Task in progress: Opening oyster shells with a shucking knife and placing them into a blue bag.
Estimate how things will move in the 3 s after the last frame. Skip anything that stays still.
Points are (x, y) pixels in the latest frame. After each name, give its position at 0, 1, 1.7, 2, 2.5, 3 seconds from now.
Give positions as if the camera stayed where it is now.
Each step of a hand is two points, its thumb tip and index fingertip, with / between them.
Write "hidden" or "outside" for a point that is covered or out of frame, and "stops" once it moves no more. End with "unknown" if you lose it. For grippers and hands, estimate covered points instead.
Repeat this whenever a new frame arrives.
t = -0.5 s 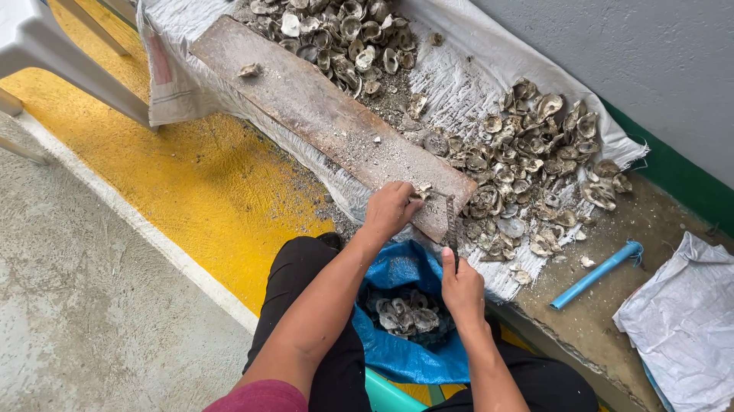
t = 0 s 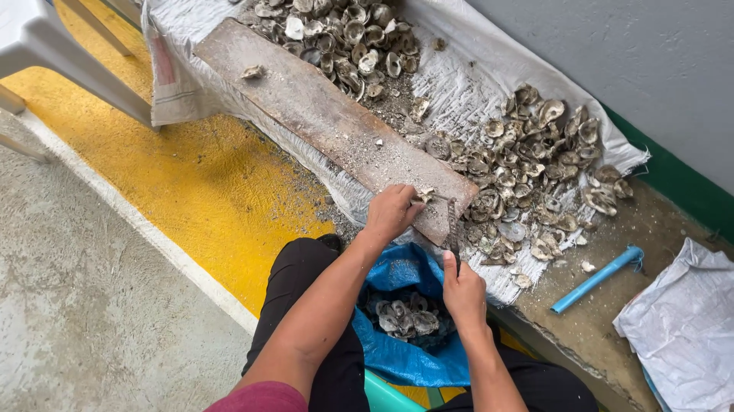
dark metal shucking tool: (453, 232) (463, 229) (456, 230) (465, 231) (486, 238) (482, 234)
left hand: (424, 202)/(412, 195) (424, 203)/(413, 194) (423, 200)/(413, 191) (425, 201)/(416, 191) (425, 199)/(419, 186) (429, 192)/(424, 181)
right hand: (448, 249)/(451, 270) (454, 249)/(454, 272) (448, 246)/(454, 269) (458, 251)/(461, 278) (479, 252)/(472, 284) (475, 249)/(470, 281)

